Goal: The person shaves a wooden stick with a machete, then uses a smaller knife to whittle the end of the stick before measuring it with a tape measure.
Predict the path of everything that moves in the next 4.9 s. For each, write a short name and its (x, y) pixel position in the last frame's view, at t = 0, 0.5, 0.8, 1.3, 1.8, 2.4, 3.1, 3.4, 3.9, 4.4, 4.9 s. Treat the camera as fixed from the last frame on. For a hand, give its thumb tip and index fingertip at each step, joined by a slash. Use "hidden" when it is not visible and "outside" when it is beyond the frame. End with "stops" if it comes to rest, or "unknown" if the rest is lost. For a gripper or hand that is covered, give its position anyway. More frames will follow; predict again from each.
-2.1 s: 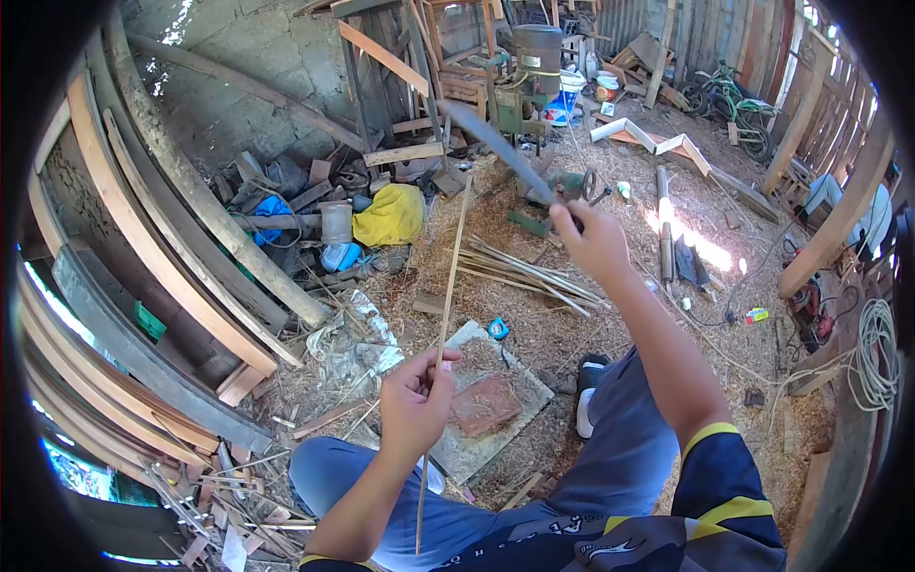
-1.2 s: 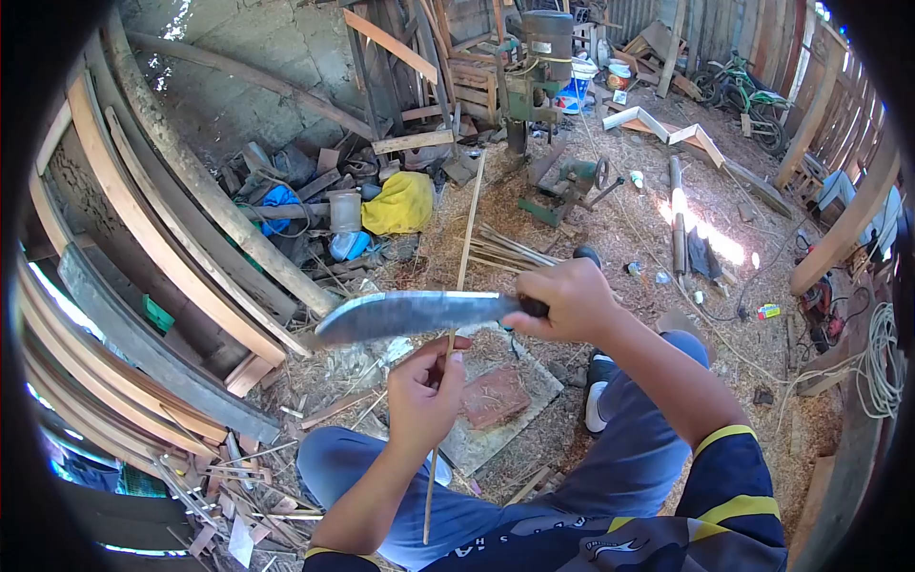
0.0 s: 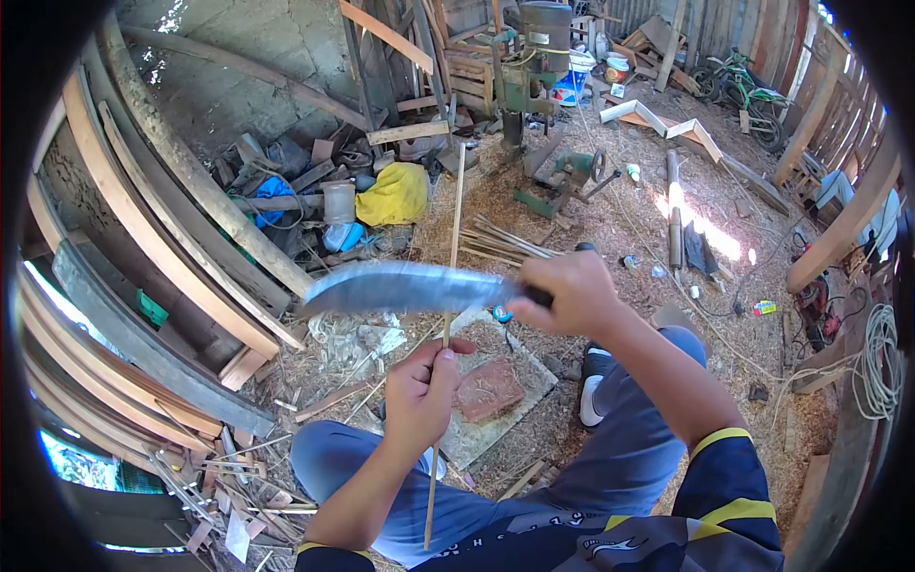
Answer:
machete with black handle: (440, 289) (505, 164) (441, 328) (457, 270) (531, 150) (535, 149) (524, 160) (534, 194) (474, 252) (487, 246) (538, 207)
thin wooden stick: (446, 340) (452, 347) (451, 344) (447, 341) (460, 346) (471, 350) (458, 348) (396, 317) (342, 288) (337, 307) (373, 292)
left hand: (449, 354)/(467, 350) (452, 361)/(473, 360) (452, 357)/(471, 357) (449, 356)/(468, 354) (460, 367)/(476, 367) (465, 374)/(480, 372) (457, 366)/(473, 366) (391, 315)/(416, 305) (334, 285)/(348, 264) (288, 296)/(297, 277) (313, 292)/(319, 281)
right hand: (507, 306)/(535, 289) (559, 213)/(577, 221) (502, 328)/(528, 308) (518, 296)/(541, 283) (569, 199)/(584, 210) (569, 189)/(589, 202) (558, 202)/(579, 216) (555, 214)/(557, 265) (477, 310)/(496, 324) (487, 324)/(501, 318) (514, 283)/(533, 275)

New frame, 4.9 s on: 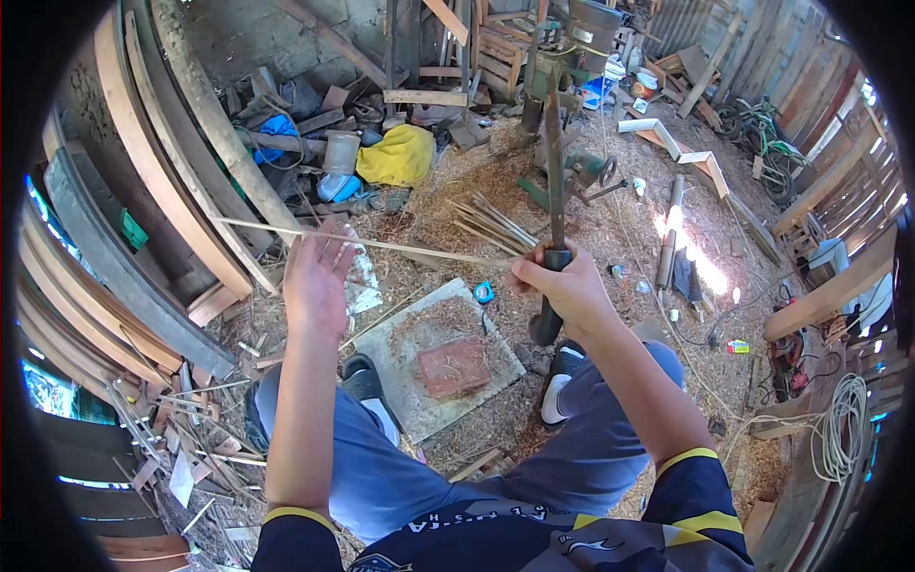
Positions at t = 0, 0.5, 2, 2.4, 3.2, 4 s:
machete with black handle: (556, 193) (585, 185) (458, 228) (441, 270) (521, 144) (475, 206)
thin wooden stick: (369, 243) (395, 233) (465, 276) (455, 282) (455, 320) (456, 317)
left hand: (305, 233)/(312, 224) (415, 258)/(406, 215) (473, 260)/(488, 266) (458, 286)/(471, 296) (456, 328)/(471, 334) (459, 310)/(472, 321)
right hand: (516, 263)/(536, 259) (541, 246)/(556, 245) (524, 276)/(554, 257) (509, 284)/(546, 262) (553, 199)/(578, 202) (519, 245)/(556, 241)

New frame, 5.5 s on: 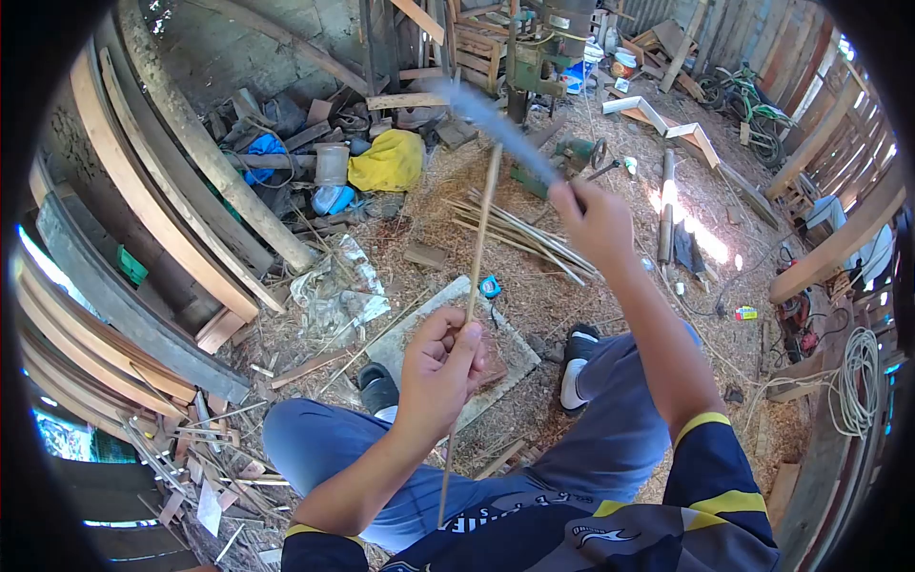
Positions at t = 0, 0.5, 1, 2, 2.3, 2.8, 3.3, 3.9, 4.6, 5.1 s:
machete with black handle: (518, 146) (448, 269) (487, 187) (492, 197) (494, 206) (531, 146) (565, 134) (536, 148) (586, 128) (669, 144)
thin wooden stick: (469, 326) (475, 324) (464, 339) (468, 340) (476, 340) (470, 354) (467, 355) (470, 353) (500, 313) (508, 265)
left hand: (477, 324)/(478, 326) (481, 328)/(480, 326) (474, 332)/(475, 332) (478, 337)/(474, 339) (482, 336)/(478, 338) (476, 355)/(472, 357) (472, 357)/(471, 361) (473, 350)/(481, 361) (499, 312)/(505, 304) (482, 296)/(479, 275)
right hand: (553, 193)/(573, 209) (507, 285)/(535, 264) (524, 216)/(554, 217) (541, 243)/(568, 242) (537, 235)/(569, 229) (563, 198)/(586, 205) (584, 174)/(594, 198) (562, 195)/(581, 214) (547, 200)/(549, 206) (630, 172)/(619, 178)

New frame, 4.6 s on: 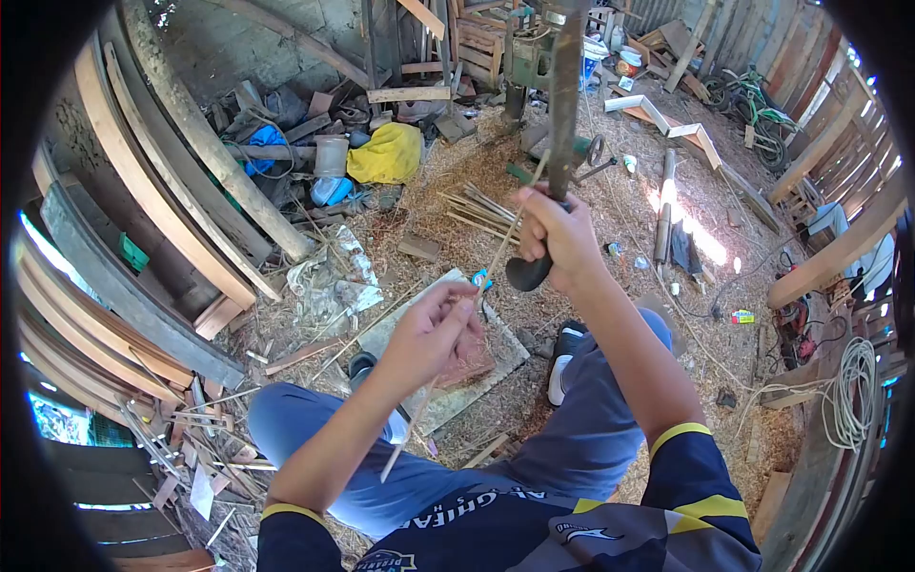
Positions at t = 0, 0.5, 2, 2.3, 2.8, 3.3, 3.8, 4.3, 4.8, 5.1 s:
machete with black handle: (562, 122) (650, 138) (506, 235) (495, 310) (492, 341) (477, 352) (447, 343) (417, 352) stops
thin wooden stick: (472, 303) (481, 256) (407, 340) (413, 357) (387, 375) (387, 325) (402, 316) (411, 343) (408, 349) (408, 350)
left hand: (470, 302)/(478, 296) (455, 286)/(453, 266) (396, 342)/(396, 337) (399, 371)/(402, 360) (360, 394)/(364, 377) (377, 318)/(371, 311) (398, 312)/(394, 308) (392, 342)/(390, 338) (392, 351)/(387, 345) (393, 353)/(388, 347)
right hand: (521, 193)/(525, 199) (608, 166)/(598, 173) (495, 279)/(500, 285) (484, 333)/(493, 340) (484, 367)/(490, 371) (469, 379)/(473, 380) (452, 378)/(453, 347) (448, 401)/(436, 364) (452, 402)/(437, 365) (458, 401)/(440, 363)

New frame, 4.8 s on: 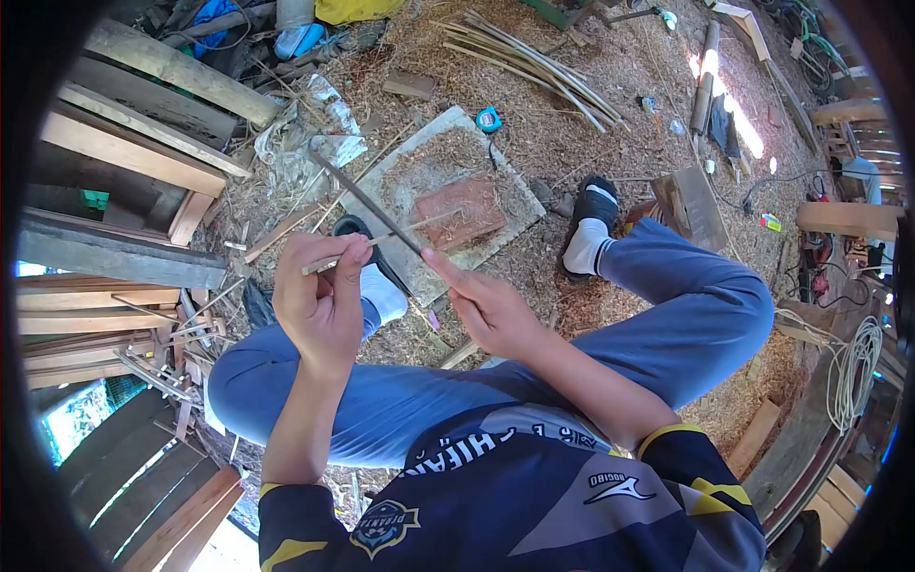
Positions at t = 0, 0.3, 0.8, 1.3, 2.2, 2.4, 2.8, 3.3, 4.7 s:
machete with black handle: (400, 235) (406, 222) (392, 238) (402, 233) (455, 212) (432, 220) (415, 221) (397, 228) (482, 227)
left hand: (358, 245)/(349, 238) (360, 247)/(350, 240) (361, 251)/(349, 244) (353, 246)/(342, 241) (362, 263)/(350, 255) (367, 266)/(355, 259) (374, 266)/(360, 259) (354, 266)/(340, 257) (353, 263)/(339, 257)
right hand: (455, 297)/(432, 248) (462, 292)/(437, 241) (459, 298)/(431, 251) (468, 296)/(435, 253) (476, 247)/(472, 255) (465, 244)/(458, 262) (451, 251)/(450, 270) (444, 258)/(451, 271) (491, 238)/(494, 254)

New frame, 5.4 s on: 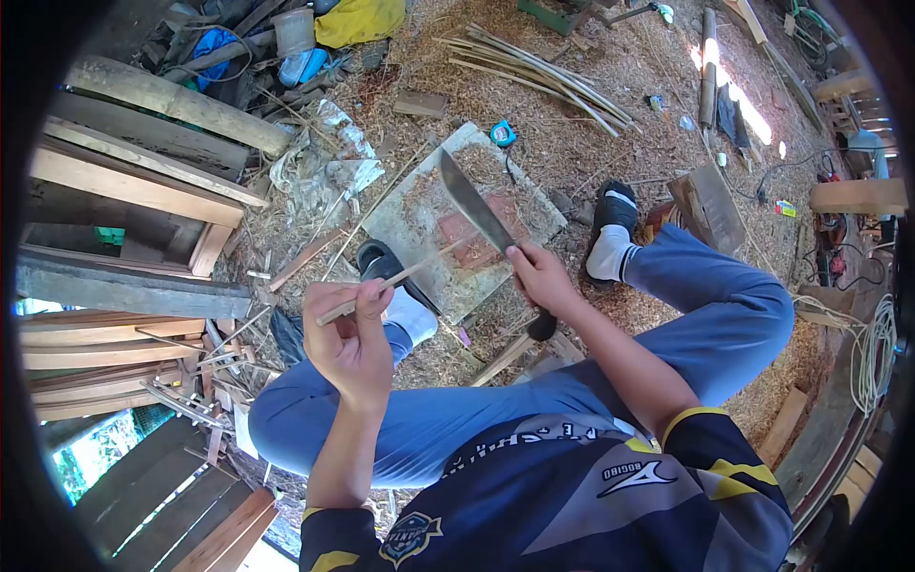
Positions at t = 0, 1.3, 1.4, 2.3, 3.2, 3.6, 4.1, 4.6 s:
machete with black handle: (490, 229) (418, 256) (438, 250) (451, 238) (509, 247) (443, 248) (526, 222) (514, 226)
thin wooden stick: (396, 279) (409, 278) (412, 280) (399, 276) (381, 270) (376, 271) (360, 253) (359, 253)
left hand: (371, 288)/(353, 287) (386, 290)/(370, 287) (389, 292)/(374, 290) (370, 287)/(352, 288) (334, 274)/(323, 281) (334, 274)/(326, 283) (284, 259)/(283, 265) (278, 255)/(277, 255)
right hand: (511, 251)/(515, 269) (464, 290)/(471, 299) (471, 280)/(480, 295) (480, 267)/(480, 275) (516, 259)/(521, 269) (469, 274)/(475, 281) (530, 240)/(530, 252) (518, 242)/(522, 253)

